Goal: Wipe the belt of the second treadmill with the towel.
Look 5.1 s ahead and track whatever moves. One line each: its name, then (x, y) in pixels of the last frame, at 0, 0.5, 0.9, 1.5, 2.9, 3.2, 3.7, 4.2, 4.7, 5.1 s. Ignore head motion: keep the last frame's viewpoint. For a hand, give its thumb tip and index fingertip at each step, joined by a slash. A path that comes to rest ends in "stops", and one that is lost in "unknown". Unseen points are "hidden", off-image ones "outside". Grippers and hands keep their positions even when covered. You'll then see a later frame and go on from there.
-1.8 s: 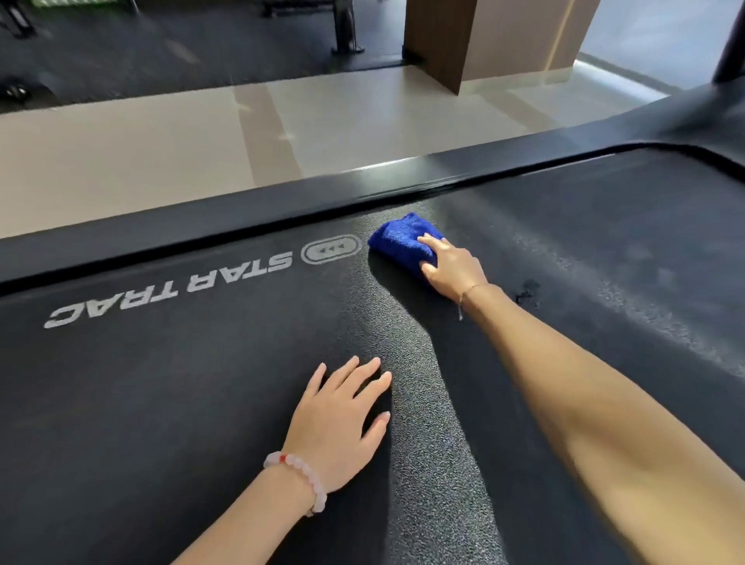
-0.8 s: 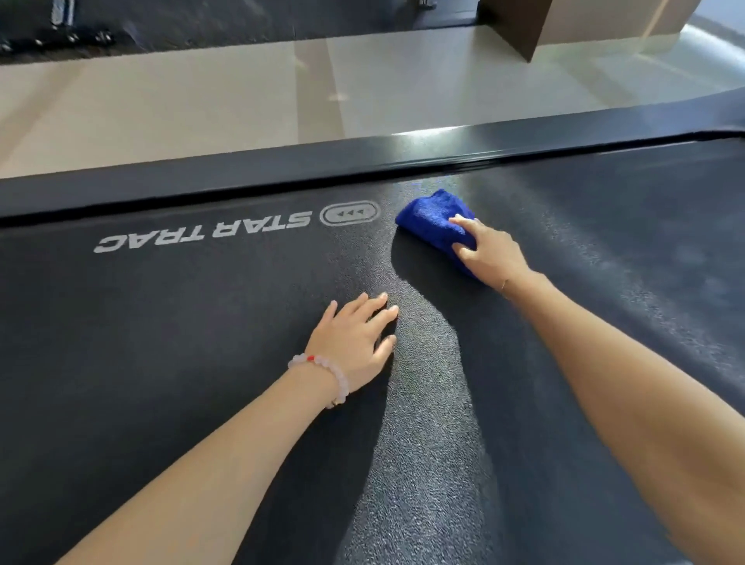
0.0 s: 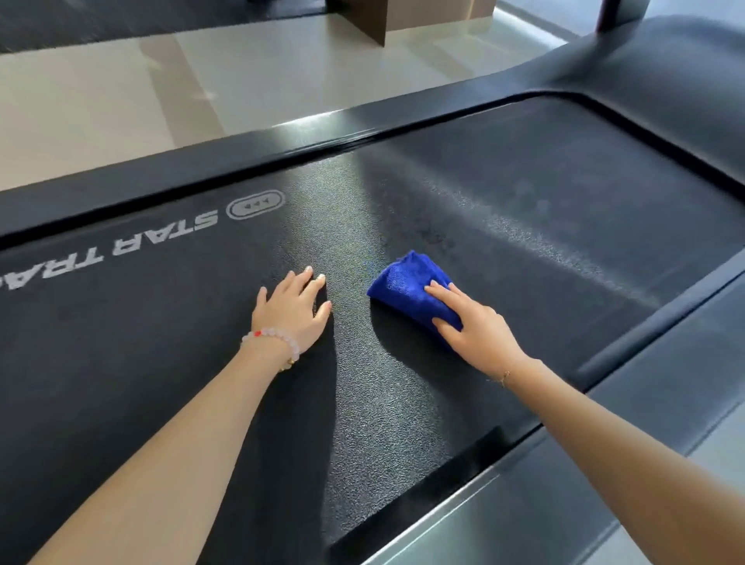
blue towel: (414, 291) (443, 352) (467, 328) (512, 263) (376, 167) (364, 159) (381, 179) (487, 266) (534, 305) (584, 268)
left hand: (327, 298)/(322, 271) (367, 342)/(364, 322) (385, 347)/(382, 326) (400, 331)/(395, 309) (374, 282)/(369, 253) (379, 288)/(371, 245) (377, 291)/(370, 240) (418, 313)/(426, 278) (482, 346)/(492, 313) (477, 329)/(487, 298)
right hand: (438, 318)/(426, 284) (463, 395)/(455, 347) (487, 364)/(481, 324) (522, 288)/(527, 260) (388, 181)/(378, 161) (376, 171)/(367, 155) (399, 197)/(386, 177) (509, 298)/(494, 268) (555, 339)/(540, 304) (602, 293)/(593, 263)

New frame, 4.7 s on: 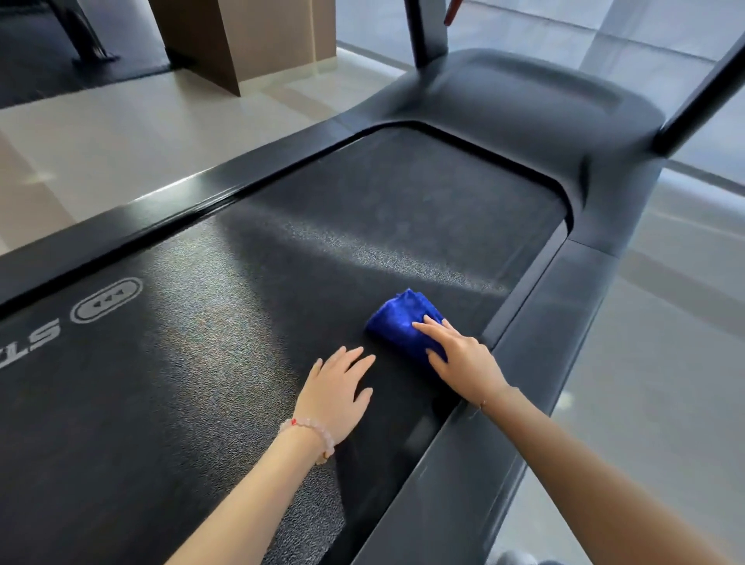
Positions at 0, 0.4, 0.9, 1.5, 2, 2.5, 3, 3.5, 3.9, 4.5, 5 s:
blue towel: (407, 325) (444, 277) (452, 268) (380, 260) (393, 231) (336, 254) (430, 290) (444, 287) (453, 270) (462, 249) (389, 237)
left hand: (370, 380)/(373, 344) (363, 364)/(366, 331) (376, 361)/(374, 347) (348, 348)/(345, 321) (342, 344)/(342, 328) (330, 330)/(316, 300) (390, 380)/(388, 344) (437, 371)/(426, 336) (455, 343)/(438, 317) (436, 312)/(426, 288) (389, 296)/(378, 273)
right hand: (431, 350)/(413, 323) (461, 295)/(449, 271) (467, 287)/(457, 263) (400, 278)/(385, 256) (405, 244)/(398, 225) (355, 270)/(338, 248) (450, 311)/(434, 285) (466, 306)/(448, 282) (477, 287)/(456, 266) (484, 262)/(466, 242) (406, 247)/(390, 228)

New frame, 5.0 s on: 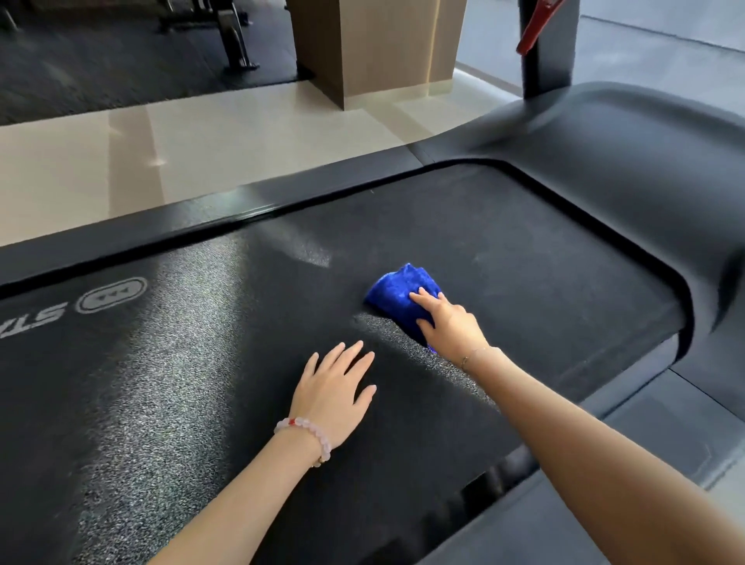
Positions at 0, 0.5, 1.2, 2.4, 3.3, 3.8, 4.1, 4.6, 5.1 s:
blue towel: (405, 299) (318, 236) (378, 216) (593, 303) (565, 265) (483, 263) (546, 233) (533, 213) (443, 218)
left hand: (373, 378)/(373, 343) (333, 333)/(333, 319) (357, 326)/(358, 309) (451, 358)/(446, 341) (458, 338)/(455, 316) (449, 325)/(444, 318) (451, 287)/(450, 261) stops
right hand: (421, 317)/(411, 289) (335, 247)/(323, 229) (394, 229)/(385, 213) (610, 331)/(605, 302) (572, 287)/(570, 261) (505, 285)/(491, 259) (558, 252)/(555, 231) (538, 224)/(536, 205) (462, 233)/(443, 216)

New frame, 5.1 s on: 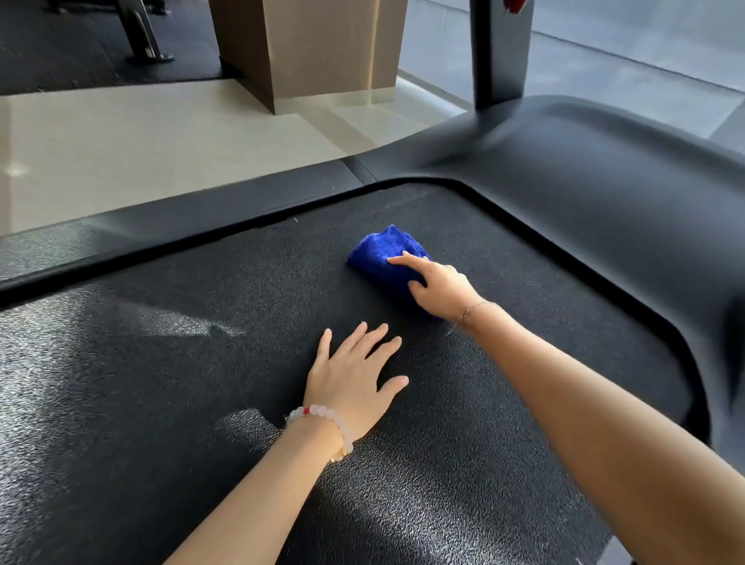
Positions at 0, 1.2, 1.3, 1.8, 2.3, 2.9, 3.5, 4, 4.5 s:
blue towel: (390, 260) (565, 505) (640, 504) (686, 552) outside hidden hidden hidden hidden
left hand: (403, 367)/(399, 325) outside outside outside unknown
right hand: (416, 281)/(390, 256) (619, 522)/(580, 480) (703, 516)/(660, 464) outside/(700, 536) outside unknown

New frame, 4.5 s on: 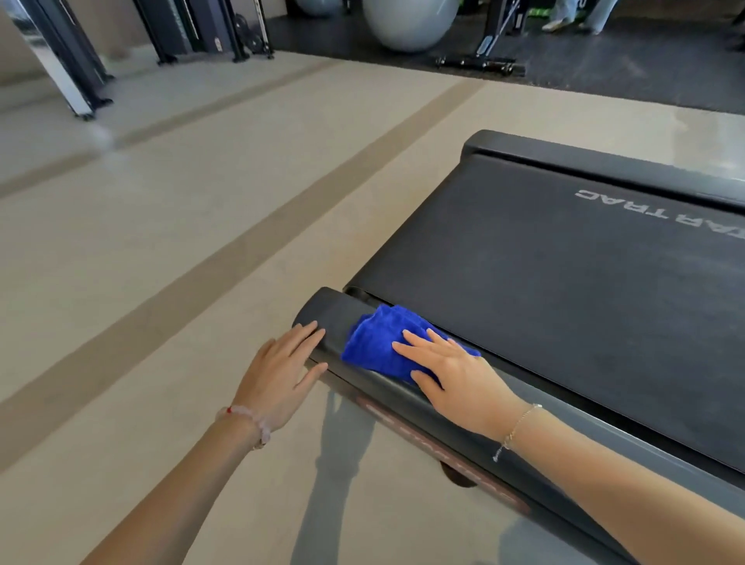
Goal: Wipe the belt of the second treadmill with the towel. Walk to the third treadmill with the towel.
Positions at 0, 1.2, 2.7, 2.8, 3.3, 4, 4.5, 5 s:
blue towel: (396, 345) (738, 502) hidden hidden hidden hidden outside outside
left hand: (328, 359)/(321, 325) (596, 479)/(568, 440) unknown
right hand: (413, 367)/(390, 337) outside/(739, 493) unknown

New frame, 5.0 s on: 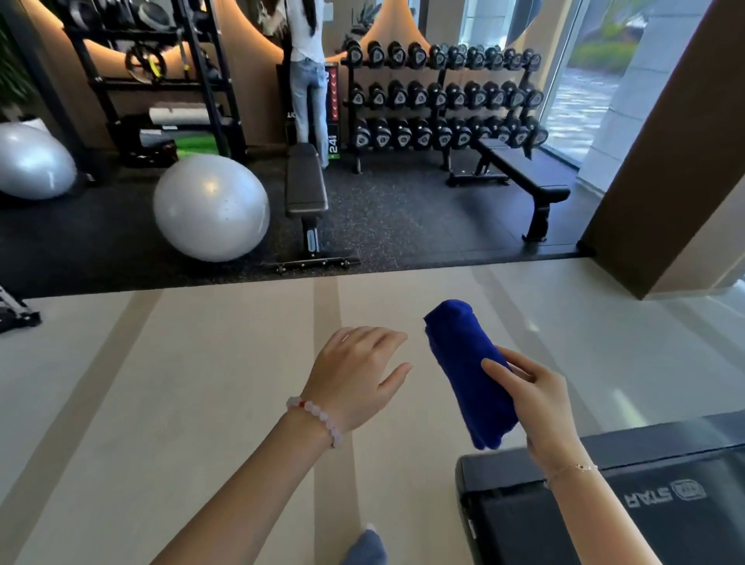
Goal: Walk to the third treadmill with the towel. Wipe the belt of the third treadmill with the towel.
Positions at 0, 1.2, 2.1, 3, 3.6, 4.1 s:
blue towel: (471, 372) (532, 225) (699, 255) (673, 300) (579, 383) (548, 459)
left hand: (407, 362)/(400, 343) (506, 199)/(518, 204) (681, 226)/(688, 236) (701, 295)/(709, 312) (606, 389)/(617, 404) (572, 439)/(591, 461)
right hand: (484, 364)/(483, 346) (542, 225)/(551, 216) (707, 258)/(721, 252) (672, 303)/(685, 303) (575, 386)/(584, 388) (542, 450)/(545, 461)

